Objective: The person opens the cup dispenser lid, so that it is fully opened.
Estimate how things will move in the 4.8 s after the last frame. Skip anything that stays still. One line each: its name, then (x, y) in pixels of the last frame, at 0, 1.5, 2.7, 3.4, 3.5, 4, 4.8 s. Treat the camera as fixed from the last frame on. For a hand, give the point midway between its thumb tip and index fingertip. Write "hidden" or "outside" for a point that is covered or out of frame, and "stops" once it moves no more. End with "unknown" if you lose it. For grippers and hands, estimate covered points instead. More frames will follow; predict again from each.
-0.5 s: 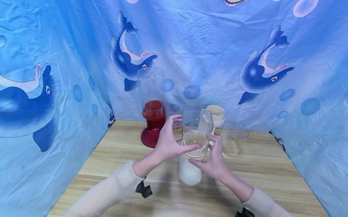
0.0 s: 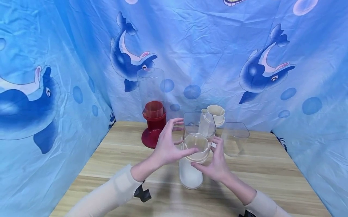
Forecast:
left hand: (188, 134) (183, 146) (184, 145) (184, 148) stops
right hand: (197, 151) (206, 134) (216, 129) (218, 131) (218, 133) (215, 136) (216, 132)

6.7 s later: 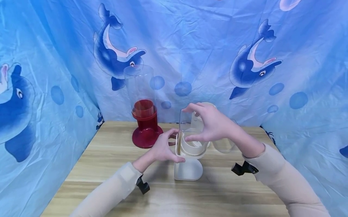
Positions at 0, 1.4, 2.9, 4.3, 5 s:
clear plastic dispenser cover: (195, 129) (194, 129) (197, 127) (202, 123) (217, 117)
right hand: (181, 126) (182, 125) (195, 127) (203, 121) (221, 105)

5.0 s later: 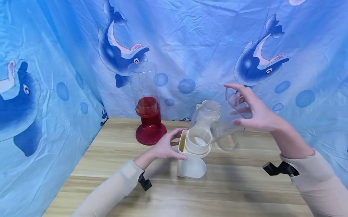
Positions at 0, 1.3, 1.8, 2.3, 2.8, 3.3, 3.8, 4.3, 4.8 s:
white cup dispenser base: (194, 154) (193, 154) (191, 154) (189, 154) (188, 157) (188, 156) (186, 155) stops
clear plastic dispenser cover: (222, 116) (231, 117) (232, 118) (232, 119) (232, 121) (234, 121) (234, 122) (237, 122) (250, 117)
left hand: (184, 143) (186, 143) (186, 141) (185, 138) (188, 140) (189, 140) (187, 138) (186, 139) (184, 136)
right hand: (226, 103) (238, 105) (240, 106) (240, 108) (241, 109) (242, 110) (242, 111) (245, 112) (259, 105)

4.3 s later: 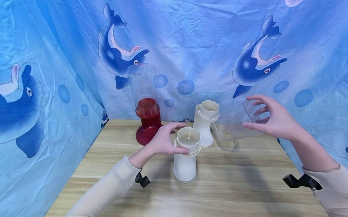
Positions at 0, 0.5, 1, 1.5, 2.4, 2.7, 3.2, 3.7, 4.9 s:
white cup dispenser base: (186, 155) (185, 152) (182, 136) (180, 124) (179, 123) stops
clear plastic dispenser cover: (236, 121) (247, 116) (256, 113) (258, 116) (262, 117) (260, 119) (256, 125) (252, 131) (248, 134)
left hand: (185, 139) (184, 136) (181, 121) (177, 109) (177, 107) (178, 106) (187, 104) (187, 105) (141, 90)
right hand: (243, 111) (257, 104) (267, 101) (268, 102) (270, 101) (268, 104) (259, 112) (252, 117) (250, 122)

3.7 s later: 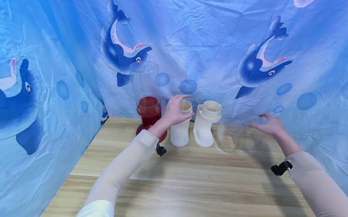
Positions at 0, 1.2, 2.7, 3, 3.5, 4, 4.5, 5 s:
left hand: (189, 105) (143, 88) (139, 97) stops
right hand: (255, 119) (253, 124) (257, 104) (236, 78) (175, 71) (154, 83) (153, 93) (152, 95)

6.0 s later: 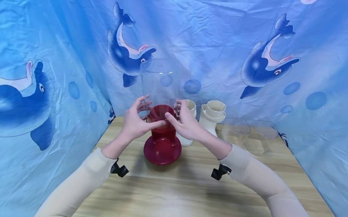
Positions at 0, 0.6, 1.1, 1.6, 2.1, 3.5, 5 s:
red cup dispenser with clear tube: (162, 115) (186, 125) (202, 128) (204, 133) (204, 136) stops
left hand: (153, 107) (174, 120) (190, 124) (193, 129) (193, 133) (191, 138) (190, 135)
right hand: (168, 108) (193, 120) (210, 126) (213, 132) (213, 136) (217, 131) (217, 130)

